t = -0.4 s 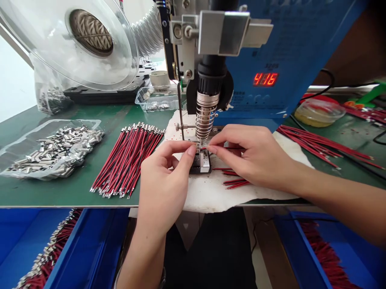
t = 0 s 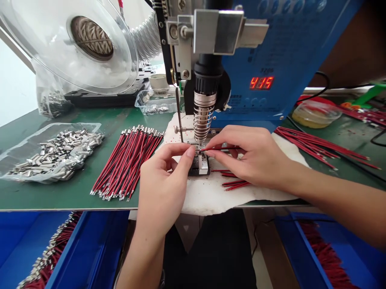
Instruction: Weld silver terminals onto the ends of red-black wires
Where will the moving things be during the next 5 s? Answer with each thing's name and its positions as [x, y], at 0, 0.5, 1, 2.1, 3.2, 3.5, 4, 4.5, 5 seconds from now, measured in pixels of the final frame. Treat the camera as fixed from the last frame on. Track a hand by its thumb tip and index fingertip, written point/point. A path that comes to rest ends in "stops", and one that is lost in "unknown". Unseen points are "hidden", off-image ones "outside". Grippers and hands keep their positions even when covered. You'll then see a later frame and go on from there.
red-black wire: [229, 149] [229, 150] [229, 152] [229, 151] [228, 150] [233, 153] [233, 150] [232, 150] [235, 143]
right hand: [210, 152]/[208, 154] [213, 151]/[207, 155] [210, 151]/[205, 157] [209, 150]/[207, 155] [212, 151]/[216, 149] [213, 153]/[210, 154] [214, 151]/[210, 154] [215, 151]/[210, 158] [216, 142]/[220, 144]

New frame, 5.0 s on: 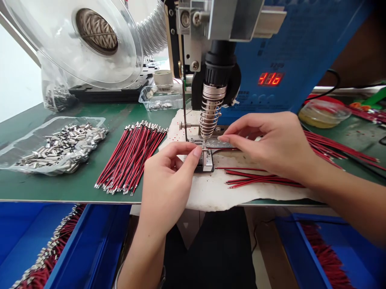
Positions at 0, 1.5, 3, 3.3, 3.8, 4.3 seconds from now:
red-black wire: [241, 140] [237, 146] [237, 146] [239, 146] [239, 146] [255, 167]
silver terminal: [205, 149] [205, 148] [205, 149] [205, 148] [205, 149] [211, 164]
left hand: [201, 148]/[199, 154] [202, 150]/[201, 153] [186, 140]/[189, 174] [185, 141]/[189, 173] [186, 140]/[189, 174] [221, 169]/[226, 186]
right hand: [222, 139]/[225, 141] [216, 149]/[215, 152] [217, 149]/[215, 153] [219, 149]/[214, 154] [222, 149]/[216, 156] [227, 166]/[231, 171]

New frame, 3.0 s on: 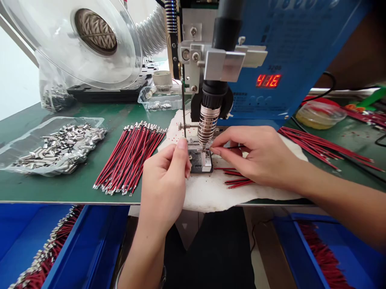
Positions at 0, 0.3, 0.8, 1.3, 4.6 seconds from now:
red-black wire: [235, 147] [237, 147] [237, 147] [253, 167] hidden
silver terminal: [204, 150] [204, 149] [204, 150] [210, 164] hidden
small bunch of red-black wires: [241, 179] [241, 179] [241, 179] hidden [253, 182]
left hand: [185, 140]/[189, 174] [184, 141]/[188, 174] [185, 141]/[189, 174] [220, 170]/[225, 186] [151, 155]/[146, 152]
right hand: [216, 149]/[213, 153] [218, 149]/[213, 155] [221, 150]/[215, 157] [226, 166]/[230, 171] [240, 191]/[231, 170]

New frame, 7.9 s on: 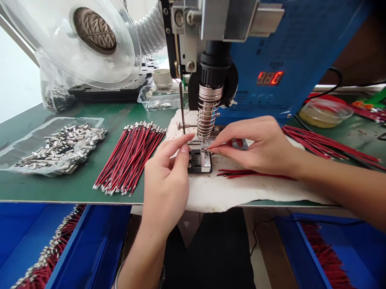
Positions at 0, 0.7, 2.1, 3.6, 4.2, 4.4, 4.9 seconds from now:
red-black wire: [230, 143] [232, 145] [235, 146] stops
left hand: [191, 145]/[192, 137] [195, 144]/[190, 144] [199, 147]/[196, 151] stops

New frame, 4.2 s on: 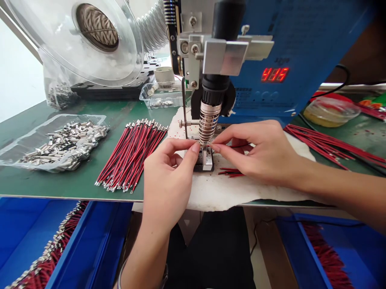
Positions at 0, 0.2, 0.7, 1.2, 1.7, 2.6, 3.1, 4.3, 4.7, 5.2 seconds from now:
left hand: [199, 144]/[197, 149] [200, 145]/[197, 150] [198, 144]/[198, 149] [200, 147]/[196, 148] [200, 146]/[200, 148] [200, 145]/[199, 148] [202, 144]/[200, 149] [201, 145]/[198, 151] [189, 137]/[193, 160] [190, 139]/[194, 164]

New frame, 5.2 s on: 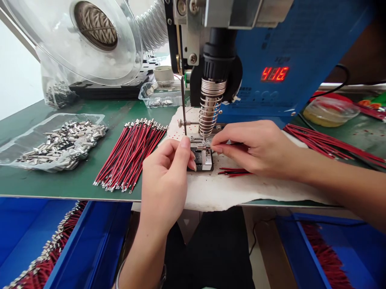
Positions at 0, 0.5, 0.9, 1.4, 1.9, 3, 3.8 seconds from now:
red-black wire: [236, 144] [237, 145] [238, 145] [238, 145] [237, 145] [171, 204] hidden
silver terminal: [204, 147] [204, 148] [205, 148] [205, 148] [204, 147] [150, 130] hidden
left hand: [189, 138]/[193, 164] [189, 138]/[193, 164] [187, 140]/[193, 164] [187, 139]/[193, 164] [187, 140]/[193, 163] [164, 158]/[169, 182] [161, 141]/[145, 153]
right hand: [217, 146]/[213, 154] [217, 146]/[215, 152] [217, 147]/[214, 153] [217, 147]/[213, 152] [217, 147]/[214, 153] [231, 167]/[245, 177] [232, 173]/[240, 173]

